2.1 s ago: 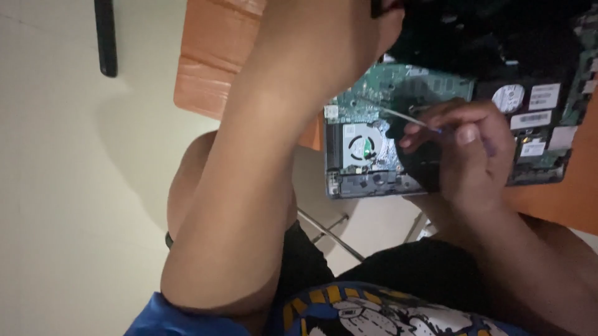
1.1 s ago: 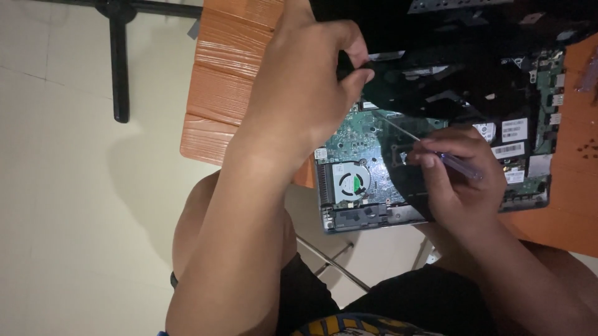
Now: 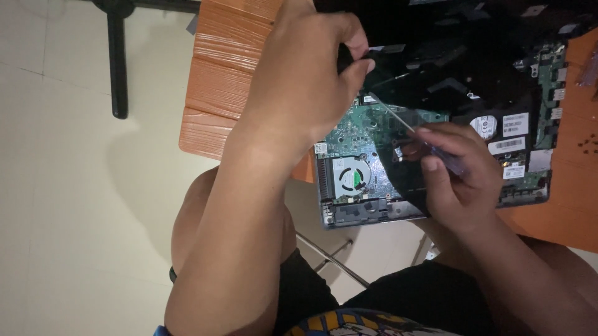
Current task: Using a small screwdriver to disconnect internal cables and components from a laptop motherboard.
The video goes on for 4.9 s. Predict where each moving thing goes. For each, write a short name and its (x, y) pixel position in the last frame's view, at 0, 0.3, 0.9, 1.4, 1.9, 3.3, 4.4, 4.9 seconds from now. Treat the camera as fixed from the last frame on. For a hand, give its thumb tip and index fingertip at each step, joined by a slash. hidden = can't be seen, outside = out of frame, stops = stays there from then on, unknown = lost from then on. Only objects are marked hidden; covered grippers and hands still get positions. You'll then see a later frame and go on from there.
small screwdriver with clear purple handle: (419, 136) (418, 137) (409, 150) (405, 146) (401, 146) (399, 158) (395, 137) (390, 136)
black plastic motherboard insulation sheet: (432, 77) (431, 77) (427, 77) (427, 80) (426, 79) (421, 85) (439, 82) (455, 80)
left hand: (362, 67)/(355, 59) (360, 67)/(356, 58) (359, 66)/(354, 63) (359, 68)/(354, 62) (358, 66)/(351, 59) (368, 67)/(359, 62) (371, 61)/(366, 54) (379, 65)/(373, 56)
right hand: (425, 155)/(424, 132) (423, 155)/(420, 135) (404, 162)/(404, 139) (408, 158)/(402, 137) (405, 159)/(399, 141) (398, 168)/(408, 155) (407, 153)/(411, 134) (408, 157)/(409, 139)

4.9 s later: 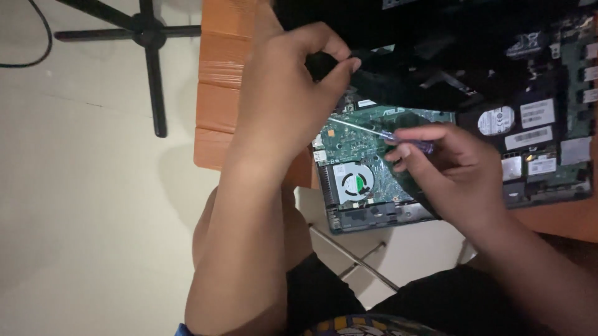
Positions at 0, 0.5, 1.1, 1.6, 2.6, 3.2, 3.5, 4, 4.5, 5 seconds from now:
small screwdriver with clear purple handle: (382, 134) (375, 133) (388, 111) (383, 113) (396, 118) (397, 136) (393, 136) (382, 133) (386, 135) (383, 144)
black plastic motherboard insulation sheet: (427, 75) (430, 73) (423, 79) (406, 76) (403, 77) (401, 81) stops
left hand: (352, 68)/(343, 62) (353, 57)/(343, 51) (348, 67)/(340, 58) (340, 61)/(330, 54) (334, 59)/(334, 53) stops
right hand: (403, 154)/(401, 135) (392, 152)/(395, 142) (409, 142)/(407, 117) (404, 149)/(408, 126) (419, 156)/(432, 132) (434, 153)/(439, 135) (435, 145)/(432, 126) (425, 141)/(423, 125) (408, 142)/(407, 128) (400, 153)/(394, 137)

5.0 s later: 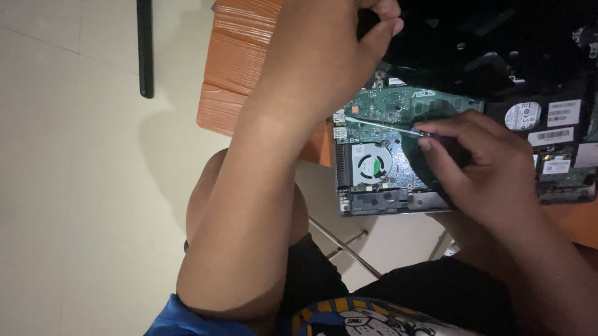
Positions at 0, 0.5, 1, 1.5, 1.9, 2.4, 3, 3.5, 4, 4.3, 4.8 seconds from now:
black plastic motherboard insulation sheet: (462, 59) (460, 58) (463, 59) (474, 55) (478, 60) stops
left hand: (392, 23)/(389, 17) (389, 22)/(387, 20) (389, 21)/(385, 17) (386, 35)/(387, 25) (388, 35)/(388, 33) (396, 26)/(393, 24) (397, 25)/(393, 26) (396, 28)/(390, 25) (397, 25)/(391, 22) (397, 27)/(394, 25) (400, 23)/(399, 23)

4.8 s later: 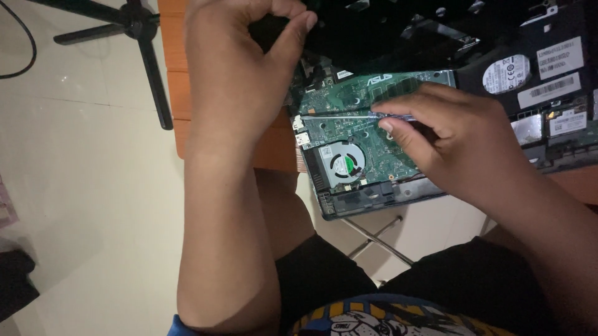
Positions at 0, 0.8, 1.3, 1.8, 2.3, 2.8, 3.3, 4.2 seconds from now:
small screwdriver with clear purple handle: (368, 117) (370, 119) (370, 119) (374, 116) (379, 118) (399, 104) (378, 125) (375, 123)
black plastic motherboard insulation sheet: (405, 34) (400, 37) (391, 39) (382, 40) (379, 45) (372, 52) (357, 54) (359, 57)
left hand: (307, 16)/(301, 18) (304, 18)/(297, 18) (297, 17)/(285, 15) (290, 21)/(284, 18) (293, 23)/(285, 18) (300, 33)/(296, 29) (296, 39)/(291, 37) (293, 32)/(293, 30)
right hand: (388, 127)/(381, 110) (391, 127)/(383, 113) (393, 129)/(387, 114) (396, 129)/(390, 110) (397, 125)/(392, 109) (409, 118)/(410, 99) (391, 138)/(387, 122) (385, 133)/(384, 123)

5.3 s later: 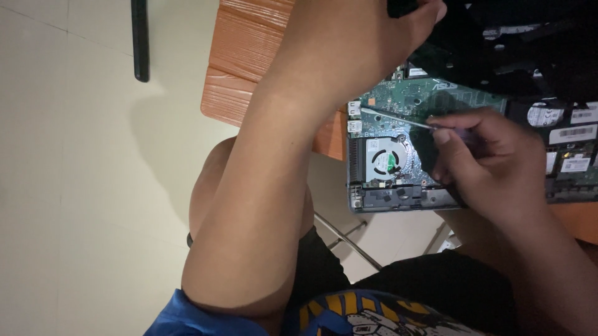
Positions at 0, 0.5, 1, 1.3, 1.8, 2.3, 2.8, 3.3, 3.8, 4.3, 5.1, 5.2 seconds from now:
small screwdriver with clear purple handle: (427, 126) (431, 118) (447, 116) (469, 118) (471, 108) (469, 108) (467, 104) (467, 100) (464, 94) (455, 93) stops
left hand: (431, 6)/(412, 2) (428, 3)/(421, 3) (423, 11)/(428, 5) (423, 13)/(427, 4) (427, 8)/(426, 5) (426, 7)/(427, 1) (425, 10)/(426, 5) (423, 10)/(427, 3) (424, 7)/outside (424, 6)/(426, 3) stops
right hand: (440, 135)/(437, 127) (440, 131)/(437, 118) (462, 133)/(471, 114) (482, 134)/(493, 116) (486, 124)/(496, 106) (486, 124)/(497, 107) (483, 118)/(494, 100) (480, 119)/(494, 100) (482, 113)/(492, 98) (469, 124)/(475, 97) (467, 124)/(473, 98) (463, 125)/(471, 97)

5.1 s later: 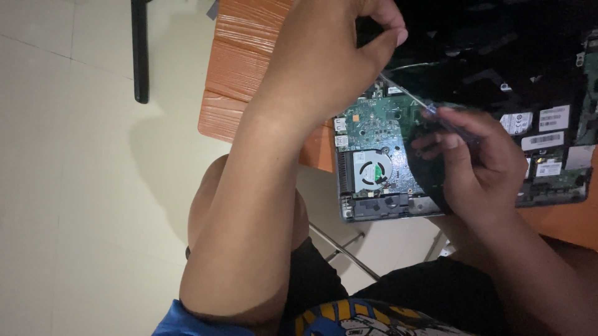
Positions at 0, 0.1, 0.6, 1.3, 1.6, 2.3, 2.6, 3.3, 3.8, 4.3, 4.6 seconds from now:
small screwdriver with clear purple handle: (430, 109) (428, 110) (456, 127) (422, 131) (410, 133) (379, 162) (367, 175) (413, 156) (547, 154) (437, 193) (437, 190)
black plastic motherboard insulation sheet: (462, 69) (462, 69) (461, 73) (413, 136) (412, 127) (402, 129) (405, 132) (405, 136) stops
left hand: (389, 37)/(395, 34) (391, 37)/(396, 35) (393, 42)/(395, 35) (396, 43)/(398, 35) (391, 38)/(395, 28) (379, 43)/(378, 47) (379, 42)/(376, 45) (380, 43)/(378, 45) (389, 41)/(387, 33) (411, 21)/(386, 23) (421, 34)/(388, 42)
right hand: (443, 136)/(447, 112) (440, 137)/(445, 112) (476, 147)/(480, 125) (558, 127)/(524, 130) (405, 163)/(394, 126) (374, 157)/(361, 119) (354, 171)/(363, 124) (398, 158)/(391, 124) (509, 144)/(505, 141) (422, 205)/(420, 153) (417, 206)/(418, 158)

